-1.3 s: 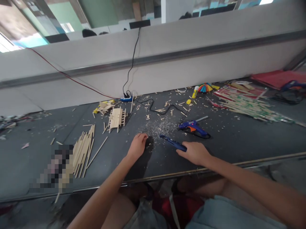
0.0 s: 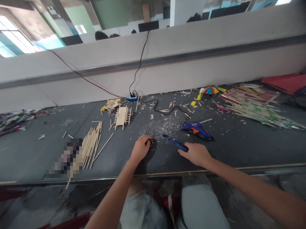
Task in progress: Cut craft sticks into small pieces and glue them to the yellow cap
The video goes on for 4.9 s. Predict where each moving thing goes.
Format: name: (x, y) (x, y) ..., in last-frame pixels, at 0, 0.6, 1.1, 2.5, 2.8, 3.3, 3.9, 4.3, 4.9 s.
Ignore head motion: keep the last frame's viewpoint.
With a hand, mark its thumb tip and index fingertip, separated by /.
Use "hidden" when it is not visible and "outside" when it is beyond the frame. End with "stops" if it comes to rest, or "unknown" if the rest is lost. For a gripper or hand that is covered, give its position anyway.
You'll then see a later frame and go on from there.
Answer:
blue cutting pliers: (178, 144) (178, 144) (179, 144) (167, 147) (165, 148) stops
long wooden craft stick: (104, 146) (104, 146) (108, 144) (152, 149) stops
left hand: (148, 141)/(152, 140) (133, 138)/(135, 134) (108, 144)/(108, 141) (153, 149)/(156, 143) (152, 150)/(154, 142) (151, 150)/(153, 143) (151, 152)/(154, 144) stops
right hand: (179, 150)/(186, 152) (179, 149)/(187, 152) (180, 149)/(188, 152) (168, 155)/(169, 147) (166, 156)/(167, 149) (163, 156)/(164, 150) (162, 156)/(162, 153) (163, 155)/(168, 158) (164, 155)/(170, 159)

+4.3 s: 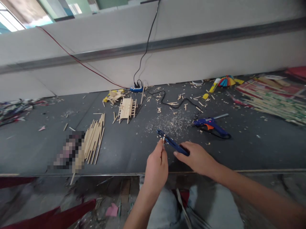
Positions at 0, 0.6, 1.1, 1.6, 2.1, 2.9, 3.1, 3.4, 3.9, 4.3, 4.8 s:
blue cutting pliers: (176, 146) (177, 146) (177, 144) (178, 142) (179, 137) (179, 142) (179, 144) (178, 146) stops
left hand: (163, 148)/(165, 139) (163, 150)/(165, 141) (166, 147)/(169, 144) (164, 147)/(167, 146) (161, 147)/(163, 148) (162, 146)/(165, 145) (162, 146)/(166, 145) (163, 148)/(166, 148) unknown
right hand: (176, 153)/(180, 156) (177, 153)/(182, 157) (178, 151)/(186, 157) (180, 147)/(189, 151) (181, 145)/(189, 139) (182, 149)/(186, 145) (183, 153)/(185, 147) (182, 155)/(184, 148) (181, 155)/(184, 151) (179, 154)/(188, 155) (178, 152)/(187, 154)

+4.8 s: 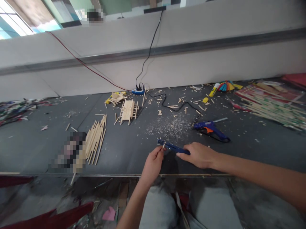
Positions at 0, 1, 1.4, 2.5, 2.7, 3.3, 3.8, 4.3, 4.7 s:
blue cutting pliers: (176, 149) (178, 144) (178, 144) (177, 146) (177, 146) (174, 144) (176, 142) (181, 145) (180, 149)
long wooden craft stick: (163, 147) (165, 142) (169, 145) (169, 145) (168, 145) (164, 140) (168, 137) (174, 146) (170, 152)
left hand: (163, 150)/(168, 152) (165, 146)/(169, 145) (167, 147)/(171, 146) (167, 149)/(172, 148) (167, 149)/(172, 148) (164, 147)/(168, 148) (167, 145)/(171, 145) (172, 149)/(175, 150) (170, 153)/(173, 155)
right hand: (178, 154)/(186, 157) (181, 149)/(179, 145) (182, 146)/(180, 146) (184, 145)/(187, 154) (185, 141)/(186, 153) (181, 145)/(187, 153) (182, 143)/(189, 152) (188, 144)/(198, 155) (186, 148)/(197, 159)

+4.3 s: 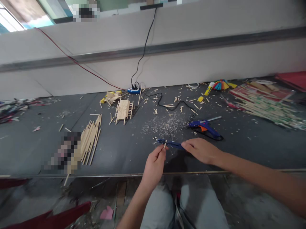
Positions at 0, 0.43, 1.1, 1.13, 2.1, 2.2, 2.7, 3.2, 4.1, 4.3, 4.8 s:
blue cutting pliers: (175, 144) (174, 148) (174, 148) (174, 147) (187, 144) (187, 143) stops
long wooden craft stick: (164, 146) (161, 152) (158, 152) (158, 152) (122, 124) (121, 122) (122, 136) stops
left hand: (165, 149)/(169, 150) (164, 153)/(168, 154) (164, 150)/(168, 152) (164, 150)/(168, 152) (130, 130)/(129, 126) (130, 127)/(128, 123) (124, 120)/(124, 119) (147, 134)/(148, 133) (154, 144)/(156, 145) (154, 145)/(155, 148) (125, 167)/(126, 171)
right hand: (182, 144)/(192, 154) (179, 147)/(191, 158) (178, 145)/(191, 157) (178, 144)/(191, 157) (193, 142)/(202, 156) stops

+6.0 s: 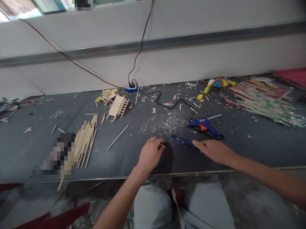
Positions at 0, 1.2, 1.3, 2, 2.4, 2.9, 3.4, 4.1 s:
blue cutting pliers: (186, 141) (186, 141) (186, 141) (183, 139) (175, 143) (172, 146) stops
long wooden craft stick: (118, 137) (118, 137) (117, 139) (133, 142) (150, 152) (153, 154) stops
left hand: (163, 146)/(164, 144) (130, 133)/(130, 128) (127, 134)/(126, 129) (133, 141)/(137, 137) (155, 149)/(159, 146) (158, 150)/(163, 153) (159, 152)/(164, 154) (158, 152)/(162, 149)
right hand: (194, 141)/(203, 155) (194, 142)/(202, 155) (194, 142)/(202, 155) (190, 144)/(196, 154) (178, 150)/(179, 146) (174, 153)/(176, 147) (173, 152)/(173, 149) (173, 154)/(173, 150)

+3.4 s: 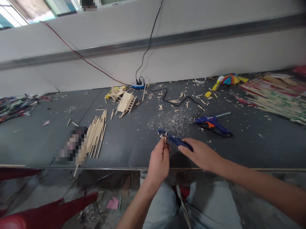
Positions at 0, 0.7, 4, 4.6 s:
long wooden craft stick: (165, 142) (164, 142) (167, 157) (165, 144)
right hand: (180, 146)/(180, 144) (179, 147)/(179, 145) (184, 146)/(190, 151) (182, 147)/(184, 147)

